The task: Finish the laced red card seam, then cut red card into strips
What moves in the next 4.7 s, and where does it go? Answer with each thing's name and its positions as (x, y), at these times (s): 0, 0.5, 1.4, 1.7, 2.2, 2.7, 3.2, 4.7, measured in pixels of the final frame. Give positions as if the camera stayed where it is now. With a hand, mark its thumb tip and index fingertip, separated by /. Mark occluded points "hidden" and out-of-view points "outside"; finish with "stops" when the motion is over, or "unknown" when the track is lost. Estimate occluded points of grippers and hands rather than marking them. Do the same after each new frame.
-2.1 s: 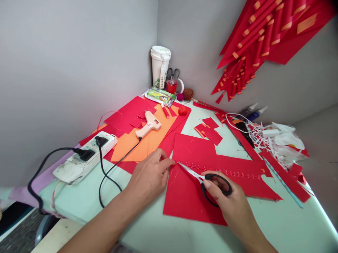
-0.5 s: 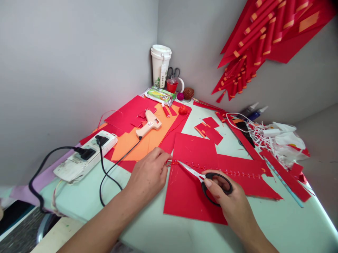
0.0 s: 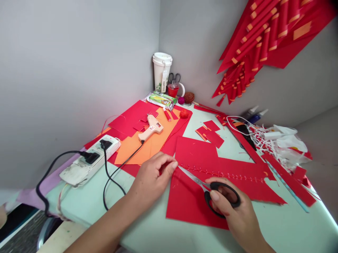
black-handled scissors: (210, 190) (214, 195) (221, 180) (217, 179) (219, 178) (220, 173) (221, 176) (218, 180)
left hand: (176, 163)/(176, 168) (172, 161)/(169, 171) (167, 161)/(169, 169) (170, 164)/(173, 167) (168, 162)/(168, 170) (169, 159)/(162, 175) (165, 154)/(163, 169) (171, 161)/(171, 160)
right hand: (210, 188)/(206, 185) (213, 195)/(210, 189) (220, 181)/(218, 177) (217, 181)/(215, 178) (218, 182)/(216, 176) (221, 178)/(218, 171) (220, 179)/(219, 173) (218, 187)/(217, 174)

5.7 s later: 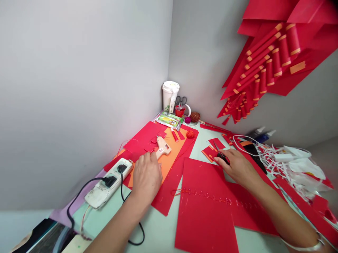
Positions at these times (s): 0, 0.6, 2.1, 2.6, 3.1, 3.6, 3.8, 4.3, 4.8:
peach hot glue gun: (162, 148) (165, 145) (167, 152) (207, 196) (216, 217) (212, 217) (210, 215) (208, 214) (207, 213)
left hand: (157, 164)/(156, 157) (157, 161)/(156, 156) (152, 168)/(153, 156) (147, 201)/(161, 189) (176, 209)/(181, 208) stops
right hand: (217, 158)/(217, 152) (183, 174)/(180, 166) (158, 157)/(159, 163) (199, 214)/(192, 208) (211, 232)/(200, 220) (201, 228)/(199, 223) (199, 226)/(197, 225) (196, 221)/(196, 224) (195, 219)/(196, 224)

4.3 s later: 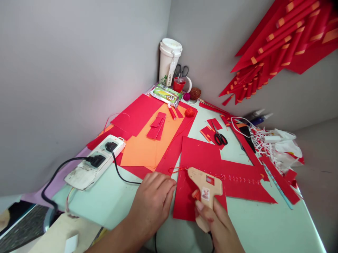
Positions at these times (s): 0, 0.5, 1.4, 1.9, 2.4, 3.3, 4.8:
peach hot glue gun: (206, 190) (205, 189) (204, 189) (204, 190) (205, 191) hidden (163, 134)
left hand: (173, 187)/(177, 188) (173, 186)/(177, 187) (172, 185)/(177, 186) (172, 185)/(177, 186) (173, 186)/(180, 187) (172, 189)/(178, 189) (155, 204)/(155, 181)
right hand: (197, 198)/(193, 199) (196, 197)/(193, 199) (193, 199)/(194, 210) unknown

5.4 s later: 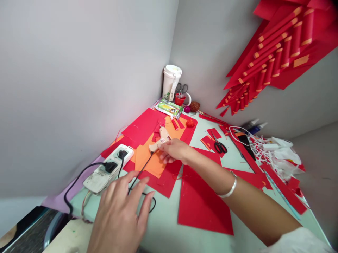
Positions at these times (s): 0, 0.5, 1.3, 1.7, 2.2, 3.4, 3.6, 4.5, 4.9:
red card laced with red cord: (205, 193) (205, 193) (205, 193) (205, 193) (205, 193) (205, 193) (205, 193) (205, 193) (225, 183)
left hand: (151, 195)/(150, 182) (179, 184)/(181, 182) (181, 177)/(185, 175) (181, 176)/(184, 176) (183, 177)/(183, 175) (182, 176)/(182, 177) (182, 175)/(182, 176) (178, 182)/(176, 182) (188, 187)/(178, 190)
right hand: (156, 146)/(159, 152) (210, 179)/(206, 179) (207, 192)/(202, 189) (207, 192)/(203, 190) (208, 193)/(204, 190) (208, 192)/(204, 191) (209, 193)/(205, 191) (207, 201)/(201, 198) (202, 218)/(203, 220)

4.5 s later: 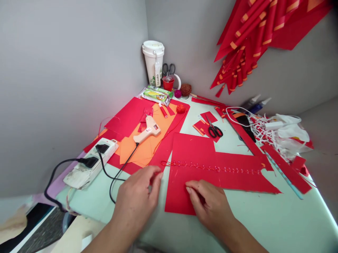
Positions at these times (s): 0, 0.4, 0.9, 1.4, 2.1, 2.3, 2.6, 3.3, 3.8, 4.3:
left hand: (159, 174)/(159, 174) (174, 177)/(165, 181) (172, 173)/(167, 180) (168, 172)/(166, 177) (166, 172)/(164, 177) (166, 171)/(164, 178) (170, 170)/(169, 178) (172, 165)/(170, 170) (171, 164)/(170, 166) (166, 167)/(166, 166)
right hand: (192, 190)/(185, 187) (184, 209)/(187, 209) (175, 213)/(186, 215) (175, 211)/(184, 211) (175, 211)/(177, 204) (175, 211)/(177, 204) (175, 210)/(176, 200) (179, 204)/(179, 194) (173, 215)/(174, 192) (172, 216)/(174, 192)

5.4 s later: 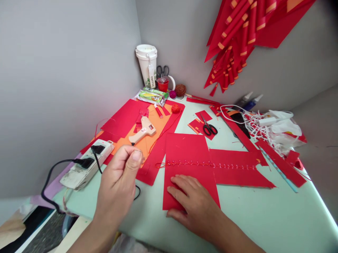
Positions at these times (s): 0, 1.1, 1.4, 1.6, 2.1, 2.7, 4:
left hand: (135, 153)/(139, 165) (165, 182)/(156, 188) (167, 188)/(160, 195) (166, 189)/(161, 194) (162, 186)/(158, 192) stops
right hand: (167, 214)/(169, 190) (218, 184)/(212, 175) (233, 185)/(226, 176) (231, 184)/(224, 177) (231, 186)/(223, 178) (196, 147)/(185, 145) (193, 136)/(192, 138)

